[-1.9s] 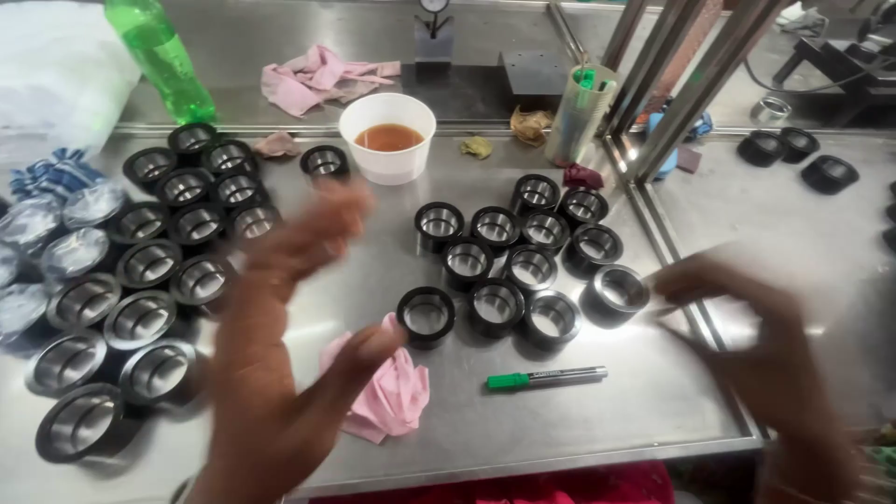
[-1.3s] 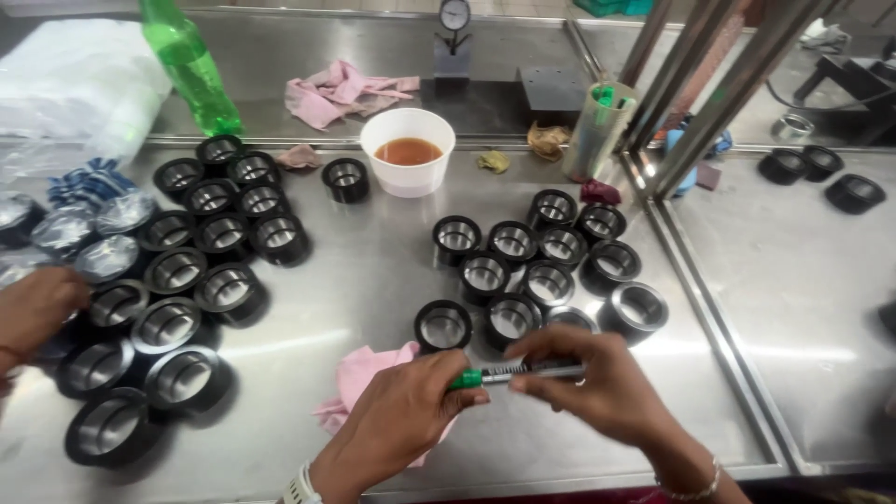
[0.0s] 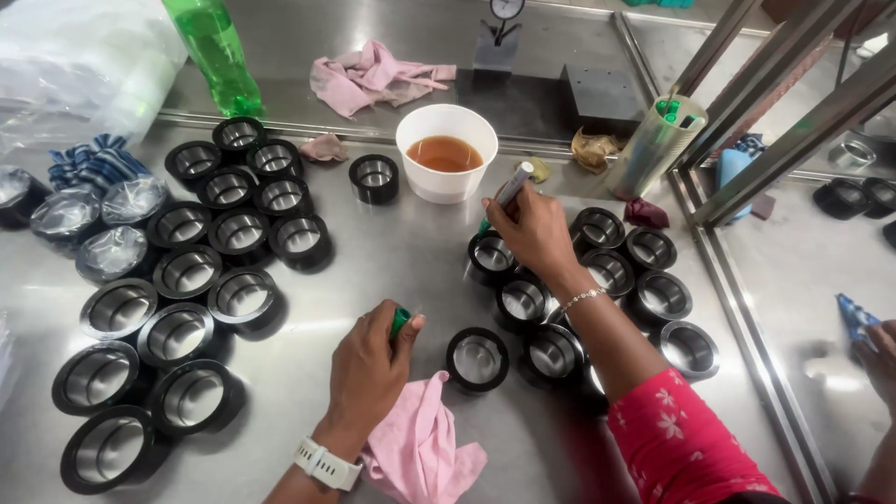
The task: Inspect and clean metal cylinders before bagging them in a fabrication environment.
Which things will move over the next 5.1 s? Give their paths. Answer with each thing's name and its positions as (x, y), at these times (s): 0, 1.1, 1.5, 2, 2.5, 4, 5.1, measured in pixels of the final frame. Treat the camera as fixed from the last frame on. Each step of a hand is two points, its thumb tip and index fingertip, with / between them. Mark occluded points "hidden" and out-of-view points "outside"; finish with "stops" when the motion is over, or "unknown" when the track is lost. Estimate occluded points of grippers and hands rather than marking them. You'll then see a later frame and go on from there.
green marker with silver barrel: (507, 193) (575, 206) (627, 179) (685, 167) (689, 203) (561, 243) (566, 305)
green marker cap: (399, 322) (389, 319) (390, 323) (375, 317) (376, 316) (375, 320) (373, 328)
left hand: (421, 318)/(396, 333) (414, 316)/(387, 328) (412, 316)/(385, 329) (395, 310)/(368, 326) stops
right hand: (485, 205)/(508, 214) (558, 214)/(577, 219) (607, 184)/(623, 187) (652, 178)/(663, 181) (671, 204)/(688, 210) (536, 257)/(549, 259) (548, 313)/(562, 315)

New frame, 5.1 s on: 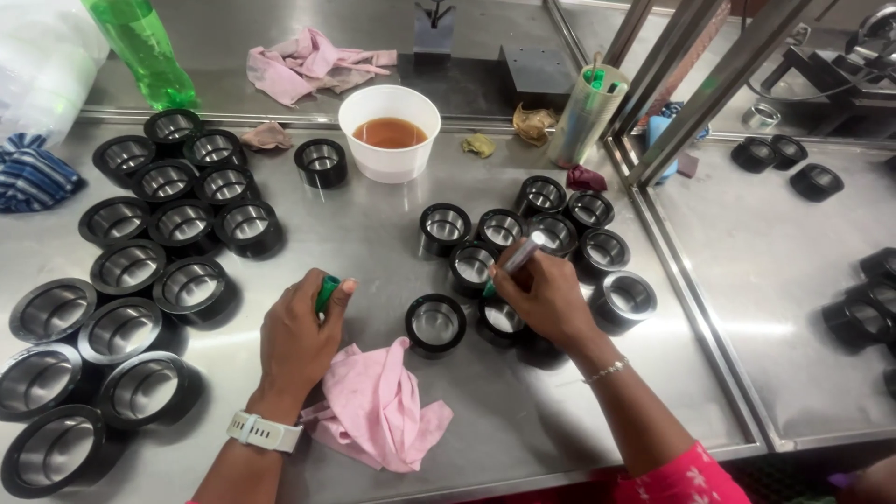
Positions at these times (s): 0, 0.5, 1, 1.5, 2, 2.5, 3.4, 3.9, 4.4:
green marker with silver barrel: (514, 262) (564, 218) (587, 194) (623, 172) (624, 192) (655, 202) (597, 271) (578, 276) (630, 350)
green marker cap: (328, 291) (317, 290) (314, 295) (310, 296) (306, 302) (294, 301) (295, 290) (295, 293) (473, 344)
left hand: (354, 284)/(328, 299) (350, 284)/(325, 301) (346, 286)/(319, 303) (344, 285)/(317, 303) (345, 283)/(318, 307) (335, 284)/(309, 305) (334, 280)/(308, 302) (337, 284)/(310, 305) (535, 383)/(503, 356)
right hand: (496, 269)/(509, 270) (543, 229)/(557, 233) (564, 200)/(572, 208) (606, 173)/(621, 181) (605, 200)/(620, 207) (628, 207)/(643, 212) (583, 276)/(595, 278) (563, 281)/(579, 284) (611, 356)/(606, 348)

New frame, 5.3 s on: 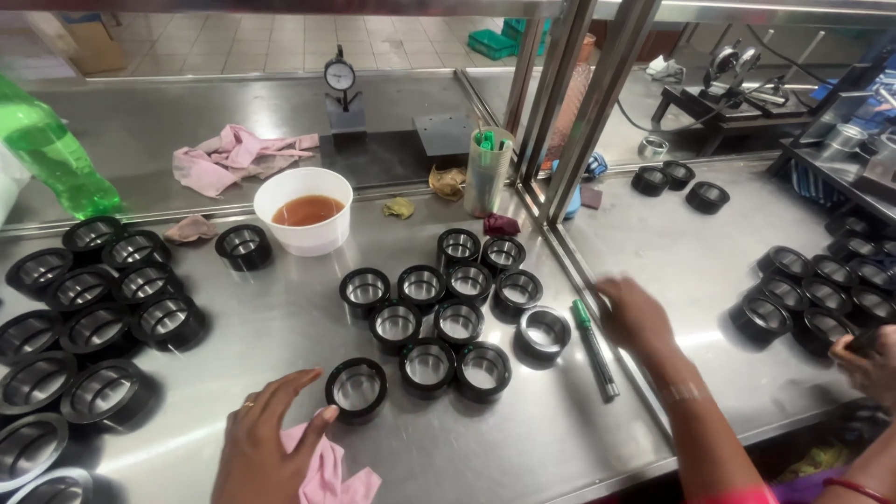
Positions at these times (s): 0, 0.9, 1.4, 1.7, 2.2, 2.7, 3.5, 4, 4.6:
small maroon cloth: (501, 225) (319, 176) (316, 198) (293, 206) (311, 199) (427, 252) (349, 273) (405, 255) (383, 285)
black metal cylinder: (365, 291) (365, 291) (365, 291) (365, 291) (358, 282) (319, 278) (321, 295) (201, 309) (128, 324)
black metal cylinder: (420, 287) (420, 287) (420, 287) (420, 287) (420, 287) (420, 287) (420, 287) (420, 287) (400, 283)
left hand: (343, 409)/(325, 366) (299, 347)/(278, 307) (294, 337)/(280, 308) (307, 340)/(293, 307) (359, 311)/(352, 251) (342, 301)/(337, 258) (382, 304)/(374, 250) (287, 296)/(257, 275) (388, 306)/(392, 254)
right hand: (597, 302)/(574, 290) (334, 178)/(335, 170) (314, 193)/(313, 189) (296, 220)/(308, 212) (310, 203)/(306, 193) (438, 237)/(429, 228) (401, 257)/(397, 231) (420, 249)/(415, 236) (408, 269)/(395, 275)

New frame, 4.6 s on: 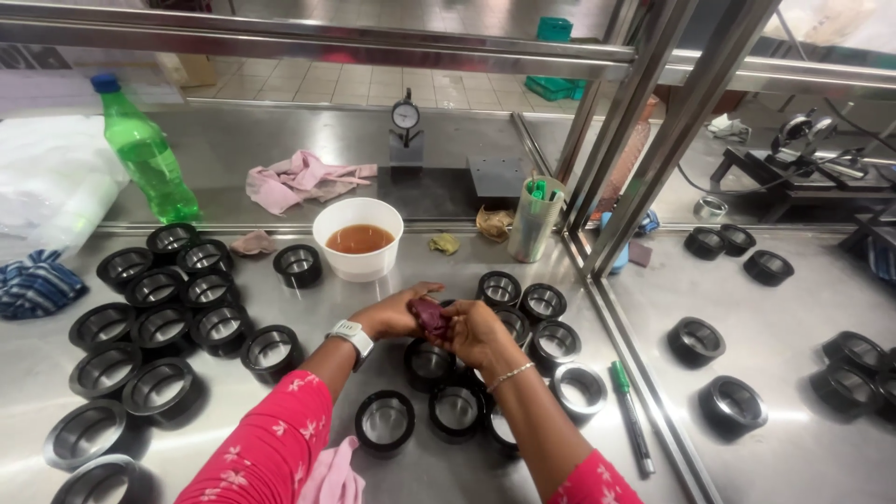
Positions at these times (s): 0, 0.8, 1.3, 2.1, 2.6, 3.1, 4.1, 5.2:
small maroon cloth: (428, 316) (462, 292) (432, 298) (457, 302) (440, 280) (467, 311) (463, 293) (454, 308)
black metal cylinder: (445, 316) (438, 288) (373, 294) (248, 339) stops
black metal cylinder: hidden hidden hidden (405, 295) (410, 275) (350, 306) (251, 384) (251, 384)
black metal cylinder: (498, 290) (498, 290) (498, 290) (498, 290) (498, 290) (498, 290) (438, 297) (283, 293)
black metal cylinder: (428, 363) (428, 363) (428, 363) (428, 363) (428, 363) (428, 363) (428, 363) (431, 328)
left hand: (429, 338)/(438, 286) (454, 283)/(448, 287) (402, 289)/(389, 290) (419, 316)/(416, 282) (431, 290)/(425, 260) (385, 309)/(355, 286) (450, 283)/(449, 275) (448, 357)/(454, 291)
right hand: (454, 303)/(440, 308) (471, 275)/(475, 259) (450, 287)/(457, 266) (470, 284)/(476, 272) (442, 271)/(445, 253) (480, 304)/(486, 298) (467, 275)/(469, 260) (465, 308)/(452, 294)

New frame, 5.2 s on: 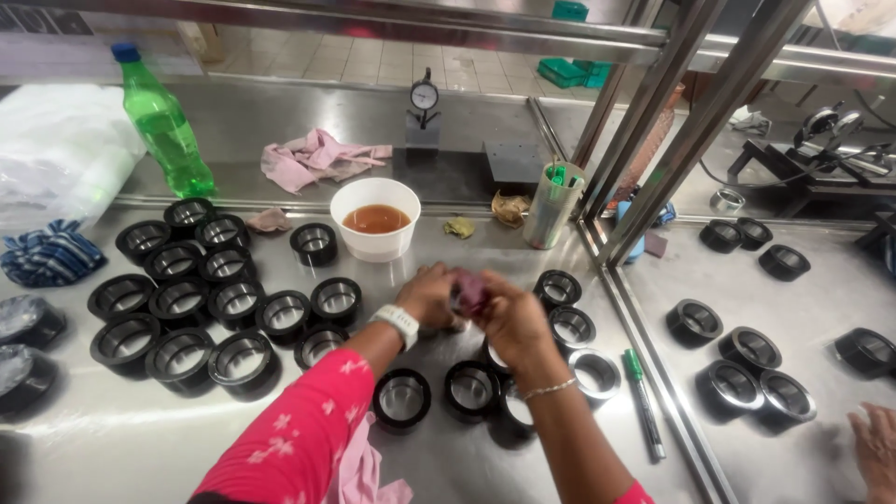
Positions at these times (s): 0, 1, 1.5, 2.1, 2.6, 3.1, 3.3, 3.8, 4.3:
small maroon cloth: (469, 291) (469, 287) (503, 284) (481, 290) (406, 311) (491, 290) (475, 290) (467, 275) (470, 294)
black metal cylinder: (445, 311) (441, 287) (392, 304) hidden hidden (312, 316) stops
black metal cylinder: (557, 290) (557, 290) (557, 290) (513, 275) (438, 283) (440, 288) (457, 289) (454, 280) (379, 281)
left hand: (461, 340)/(468, 275) (457, 265)/(457, 276) (427, 304)/(419, 291) (356, 296)/(351, 282) (352, 292)/(350, 269) (440, 321)/(443, 272) (463, 294)/(453, 272) (454, 258)/(451, 293) (402, 300)/(376, 267)
right hand: (480, 292)/(467, 278) (483, 273)/(491, 251) (520, 278)/(514, 281) (498, 277)/(491, 281) (434, 291)/(423, 296) (508, 281)/(526, 257) (479, 283)/(490, 260) (472, 271)/(475, 250) (483, 294)/(485, 256)

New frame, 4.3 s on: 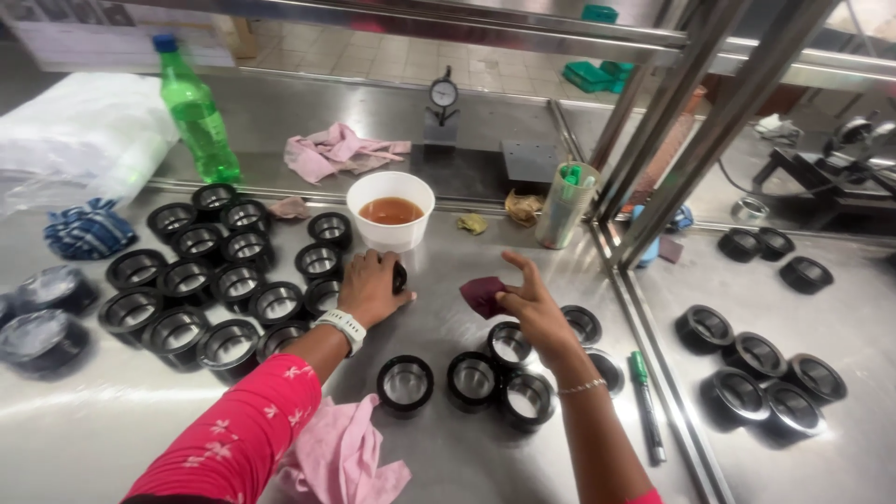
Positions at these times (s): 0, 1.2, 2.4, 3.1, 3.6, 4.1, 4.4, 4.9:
small maroon cloth: (483, 295) (523, 276) (497, 301) (528, 316) (535, 315) (513, 288) (507, 308) (494, 339)
pink cloth: (343, 452) (284, 440) (238, 480) stops
black metal cylinder: (392, 277) (328, 281) stops
black metal cylinder: (405, 384) (405, 384) (476, 307) (383, 327) (361, 327) stops
black metal cylinder: (578, 326) (578, 326) (578, 326) (578, 326) (475, 288) (502, 305) (465, 294) (364, 288)
black metal cylinder: (510, 343) (510, 343) (510, 343) (510, 343) (510, 343) (510, 343) (510, 343) (494, 356)
left hand: (414, 297)/(390, 263) (302, 413)/(290, 402) (486, 310)/(474, 280) (419, 315)/(402, 287) (478, 318)/(479, 283) (514, 302)/(512, 282) (490, 275)/(479, 286) (462, 353)/(459, 309)
right hand: (497, 296)/(500, 257) (539, 287)/(542, 252) (498, 287)/(496, 264) (555, 315)/(540, 310) (548, 301)/(558, 289) (526, 289)/(527, 271) (515, 302)/(522, 280) (514, 339)/(498, 339)

